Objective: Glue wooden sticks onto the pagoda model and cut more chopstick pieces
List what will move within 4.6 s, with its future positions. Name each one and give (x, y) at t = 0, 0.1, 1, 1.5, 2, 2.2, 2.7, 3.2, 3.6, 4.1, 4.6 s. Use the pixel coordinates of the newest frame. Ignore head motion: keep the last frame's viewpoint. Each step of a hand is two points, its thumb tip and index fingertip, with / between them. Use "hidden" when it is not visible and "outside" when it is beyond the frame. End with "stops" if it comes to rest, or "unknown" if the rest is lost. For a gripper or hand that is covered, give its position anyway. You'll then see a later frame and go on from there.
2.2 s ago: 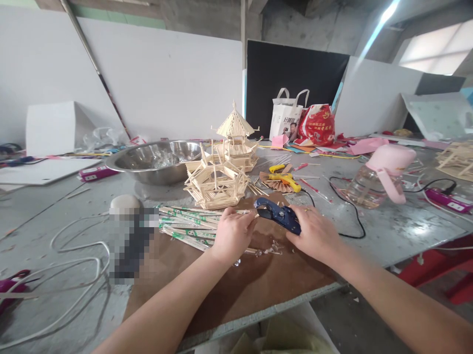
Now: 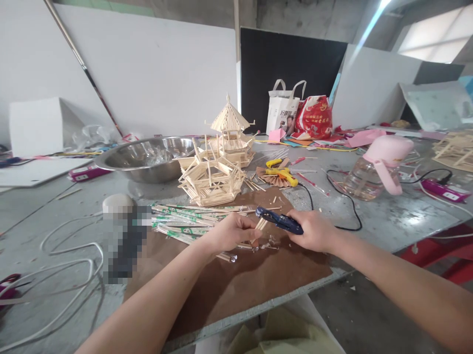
blue cutting pliers: (283, 221) (282, 220) (277, 214) (289, 201) (294, 199) (307, 203) stops
bunch of short wooden stick pieces: (260, 226) (260, 224) (257, 216) (253, 212) (248, 207) (244, 205) (244, 205) (247, 207) (253, 212) (247, 211) (260, 215)
long bare wooden chopstick: (273, 207) (273, 207) (273, 207) (273, 207) (273, 207) (263, 209) (262, 209) (266, 187) (269, 183) (275, 182) (276, 182)
left hand: (264, 233)/(257, 246) (264, 233)/(257, 247) (258, 226)/(254, 239) (256, 221)/(255, 232) (251, 214)/(252, 223) (250, 211)/(249, 220) (250, 210)/(250, 220) (255, 214)/(254, 217) (257, 219)/(258, 219) (250, 219)/(248, 227) (229, 210)/(229, 215)
right hand: (291, 232)/(288, 226) (290, 231)/(289, 226) (281, 222)/(287, 226) (288, 212)/(293, 201) (293, 206)/(298, 194) (277, 205)/(273, 202) (276, 212)/(271, 215) (259, 206)/(258, 207) (257, 210)/(256, 209) (261, 205)/(261, 205) (262, 204)/(262, 204)

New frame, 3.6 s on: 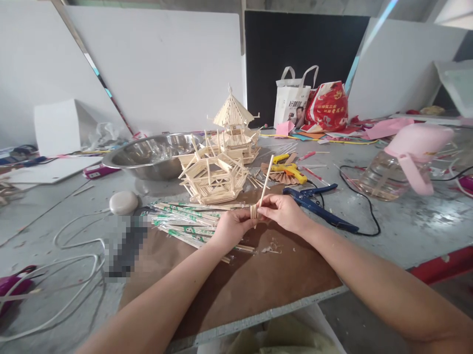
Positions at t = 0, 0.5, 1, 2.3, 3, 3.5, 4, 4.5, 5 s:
bunch of short wooden stick pieces: (253, 212) (248, 211) (261, 216) (261, 218) (256, 224) stops
long bare wooden chopstick: (265, 185) (272, 184) (274, 184) (272, 184) (260, 193) (259, 193) (259, 193) (257, 193) (254, 195)
pile of wrapped chopsticks: (188, 223) (188, 223) (189, 226) (190, 242) (188, 237) stops
left hand: (257, 220)/(260, 220) (251, 220)/(249, 227) (230, 209)/(230, 214) (230, 212)/(233, 212) (257, 225)/(256, 232) (258, 227)/(257, 235) (259, 226)/(256, 235) (260, 226)/(260, 234) (259, 227)/(256, 237)
right hand: (258, 211)/(257, 209) (262, 206)/(262, 206) (263, 205)/(264, 205) (263, 206)/(264, 206) (256, 219)/(252, 219) (258, 213)/(252, 215) (258, 214)/(253, 217) (257, 216)/(253, 219) (256, 218)/(252, 222)

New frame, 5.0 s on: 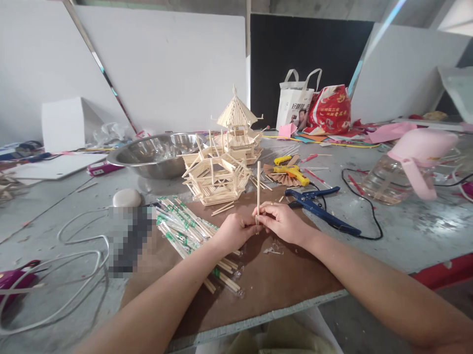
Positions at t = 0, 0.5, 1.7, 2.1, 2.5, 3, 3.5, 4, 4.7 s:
right hand: (259, 218)/(255, 222) (259, 220)/(254, 224) (277, 177)/(276, 178) (277, 179)/(276, 178) (274, 178)/(269, 176) (266, 183)/(268, 178) (268, 182)/(269, 178) (268, 210)/(268, 209) (268, 211)/(269, 211)

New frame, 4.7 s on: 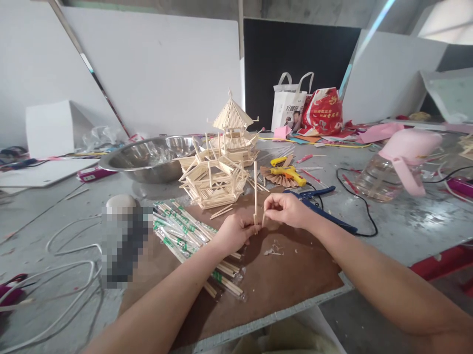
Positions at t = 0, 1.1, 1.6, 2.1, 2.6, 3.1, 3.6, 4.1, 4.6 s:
blue cutting pliers: (316, 206) (316, 206) (311, 205) (309, 209) (284, 231) (277, 233) stops
bunch of short wooden stick pieces: (256, 220) (253, 218) (251, 216) (245, 222) (248, 223) (249, 234) (251, 233) (252, 233) (252, 228)
long bare wooden chopstick: (256, 194) (251, 190) (248, 190) (254, 192) (260, 195) (261, 208) stops
single short wooden stick: (264, 216) (278, 198) stops
left hand: (262, 228)/(259, 237) (258, 225)/(259, 231) (259, 223)/(257, 234) (249, 225)/(246, 235) (250, 227)/(246, 238) (257, 234)/(251, 246) stops
right hand: (267, 213)/(268, 212) (291, 190)/(289, 188) (317, 218)/(309, 193) (321, 219)/(310, 211) (301, 240)/(299, 238) (294, 243)/(297, 243) (294, 243)/(298, 246) (276, 239)/(289, 240) (270, 230)/(288, 239)

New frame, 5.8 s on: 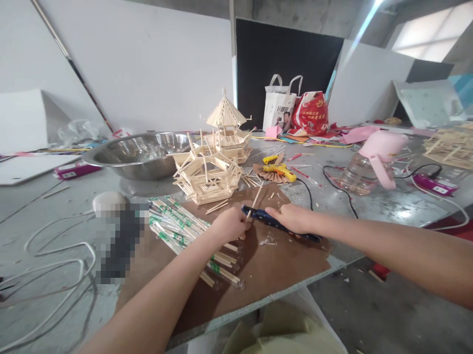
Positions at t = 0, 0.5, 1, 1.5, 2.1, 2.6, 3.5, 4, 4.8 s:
blue cutting pliers: (272, 220) (271, 219) (281, 203) (301, 203) (301, 203) (301, 203) (301, 203) (301, 203) (295, 207)
bunch of short wooden stick pieces: (248, 216) (247, 214) (239, 204) (238, 202) (237, 200) (242, 205) (248, 212) stops
long bare wooden chopstick: (255, 201) (251, 193) (251, 193) (251, 193) (245, 187) (250, 203) stops
left hand: (248, 226)/(243, 235) (248, 224)/(244, 233) (248, 208)/(245, 217) (246, 207)/(245, 213) (244, 206)/(244, 213) (250, 214)/(253, 215) (250, 222)/(246, 228) (249, 222)/(244, 227) (252, 222)/(252, 223)
right hand: (266, 208)/(283, 232) (268, 207)/(282, 232) (280, 211)/(287, 205) (273, 194)/(270, 193) (248, 188)/(248, 190) (251, 197)/(250, 197) (251, 200)/(249, 200) (250, 203)/(247, 203) (310, 226)/(293, 193)

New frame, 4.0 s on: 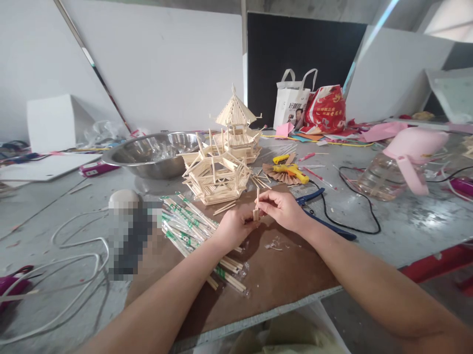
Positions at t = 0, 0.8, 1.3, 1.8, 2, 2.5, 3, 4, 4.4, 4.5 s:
blue cutting pliers: (313, 210) (307, 210) (307, 210) (303, 211) (295, 216) (287, 218) (283, 220) (291, 214) stops
bunch of short wooden stick pieces: (256, 215) (257, 215) (257, 215) (257, 214) (256, 214) (258, 215) (256, 213) (251, 207) stops
long bare wooden chopstick: (258, 203) (258, 205) (259, 204) (259, 202) (259, 202) (263, 203) (263, 202) (267, 208) stops
right hand: (258, 206)/(255, 206) (323, 232)/(305, 195) (323, 228)/(303, 197) (322, 224)/(311, 210) (316, 231)/(305, 213) (307, 233)/(296, 212) (302, 233)/(295, 216) (286, 207)/(306, 227) (283, 200)/(301, 225) (284, 201)/(300, 226)

